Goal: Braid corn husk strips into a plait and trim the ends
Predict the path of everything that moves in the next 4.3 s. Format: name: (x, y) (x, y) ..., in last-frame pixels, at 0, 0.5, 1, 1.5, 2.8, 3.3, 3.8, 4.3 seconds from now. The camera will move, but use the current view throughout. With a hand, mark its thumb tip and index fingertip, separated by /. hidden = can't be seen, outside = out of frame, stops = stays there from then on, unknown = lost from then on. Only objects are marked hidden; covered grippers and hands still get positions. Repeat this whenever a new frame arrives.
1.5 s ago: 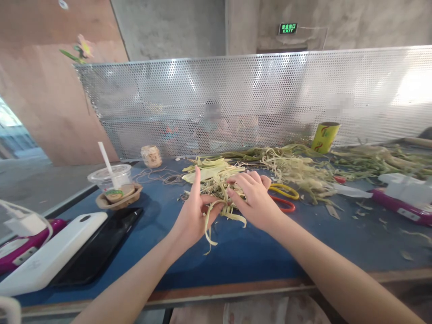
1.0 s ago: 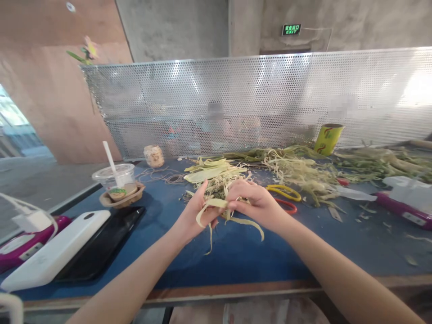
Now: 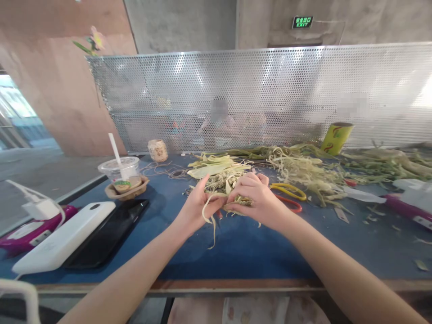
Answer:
pale green corn husk plait: (225, 201) (227, 201) (223, 198) (222, 198) (221, 191) stops
left hand: (230, 197)/(207, 173) (229, 202)/(205, 172) (225, 202)/(204, 173) (224, 203)/(201, 173) (217, 187)/(221, 186) (218, 188)/(224, 184) (214, 183)/(220, 180) (221, 184)/(221, 176)
right hand: (226, 205)/(231, 205) (231, 204)/(235, 210) (225, 207)/(230, 212) (228, 206)/(229, 211) (226, 202)/(231, 197) (226, 196)/(229, 197) (231, 198)/(229, 203) (221, 201)/(226, 199)

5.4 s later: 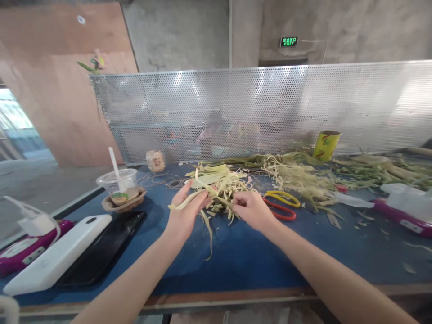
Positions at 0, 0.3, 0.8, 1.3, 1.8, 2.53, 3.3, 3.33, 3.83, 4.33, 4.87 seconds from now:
left hand: (210, 190)/(198, 176) (213, 191)/(202, 176) (210, 190)/(188, 176) (219, 195)/(190, 172) (219, 197)/(188, 171) (216, 194)/(187, 170) (227, 210)/(197, 171) (227, 210)/(197, 171) (221, 207)/(194, 166) (220, 199)/(190, 165) (212, 192)/(178, 165)
right hand: (236, 209)/(240, 213) (231, 213)/(234, 217) (222, 203)/(227, 215) (218, 212)/(216, 197) (222, 199)/(221, 200) (219, 202)/(217, 210) (220, 199)/(225, 193) (220, 199)/(226, 193) (220, 206)/(213, 197) (223, 203)/(221, 205) (224, 198)/(224, 202)

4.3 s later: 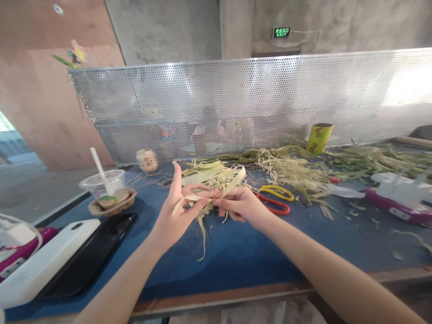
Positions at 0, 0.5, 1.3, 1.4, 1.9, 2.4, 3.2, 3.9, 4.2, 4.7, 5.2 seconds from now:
left hand: (211, 198)/(179, 163) (203, 191)/(167, 164) (209, 204)/(182, 176) (213, 203)/(182, 172) (220, 201)/(188, 172) (211, 195)/(178, 173) unknown
right hand: (215, 202)/(213, 204) (216, 197)/(216, 201) (216, 196)/(215, 201) (218, 192)/(213, 203) (216, 196)/(217, 215) (218, 191)/(210, 200) (210, 207)/(213, 213) (217, 197)/(220, 196) (216, 195)/(219, 205) (218, 195)/(214, 195) (221, 203)/(217, 195)

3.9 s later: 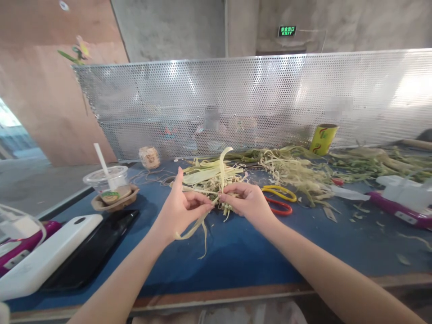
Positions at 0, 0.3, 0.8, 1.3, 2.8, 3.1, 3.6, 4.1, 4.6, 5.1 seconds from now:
left hand: (213, 203)/(177, 169) (218, 202)/(174, 166) (217, 199)/(177, 166) (212, 199)/(175, 168) (213, 199)/(183, 170) (215, 200)/(184, 167) (213, 200)/(185, 173) (216, 204)/(184, 175) (219, 206)/(183, 173) (225, 215)/(186, 180)
right hand: (219, 196)/(222, 195) (218, 193)/(220, 203) (220, 194)/(216, 193) (223, 202)/(219, 194) (221, 195)/(218, 195) (219, 195)/(223, 196) (219, 197)/(225, 202) (221, 209)/(216, 214) (216, 202)/(223, 203) (221, 204)/(219, 205)

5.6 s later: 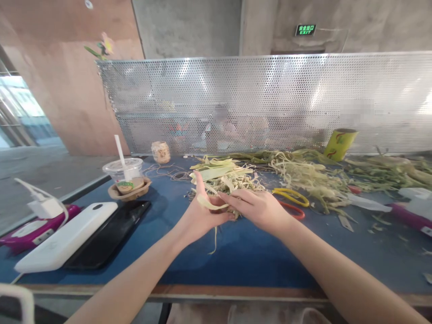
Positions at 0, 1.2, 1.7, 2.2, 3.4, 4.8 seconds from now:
pale green corn husk plait: (224, 206) (237, 201) (232, 200) (232, 200) (232, 204) (234, 200)
left hand: (237, 214)/(195, 176) (233, 203)/(194, 167) (226, 197)/(191, 162) (228, 197)/(197, 166) (233, 208)/(209, 171) (231, 203)/(218, 178)
right hand: (238, 203)/(223, 197) (243, 186)/(236, 188) (236, 203)/(236, 205) (237, 200)/(237, 204) (238, 204)/(237, 203) (234, 195)/(259, 162)

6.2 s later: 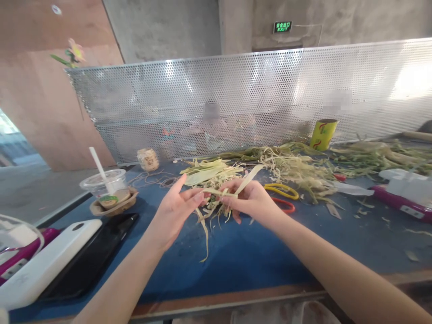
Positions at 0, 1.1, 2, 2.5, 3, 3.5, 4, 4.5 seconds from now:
pale green corn husk plait: (223, 194) (219, 196) (217, 204) (214, 201) (214, 199) (214, 198) (208, 208) (217, 203)
left hand: (205, 193)/(182, 174) (220, 206)/(191, 179) (227, 209)/(193, 173) (219, 206)/(190, 171) (212, 202)/(186, 174) (209, 197)/(168, 174) (206, 195)/(162, 166) (216, 211)/(187, 175)
right hand: (220, 199)/(220, 193) (221, 196)/(221, 189) (218, 200)/(219, 197) (219, 205)/(221, 198) (231, 203)/(234, 207) (215, 205)/(211, 200) (209, 214)/(210, 214) (215, 204)/(218, 202)

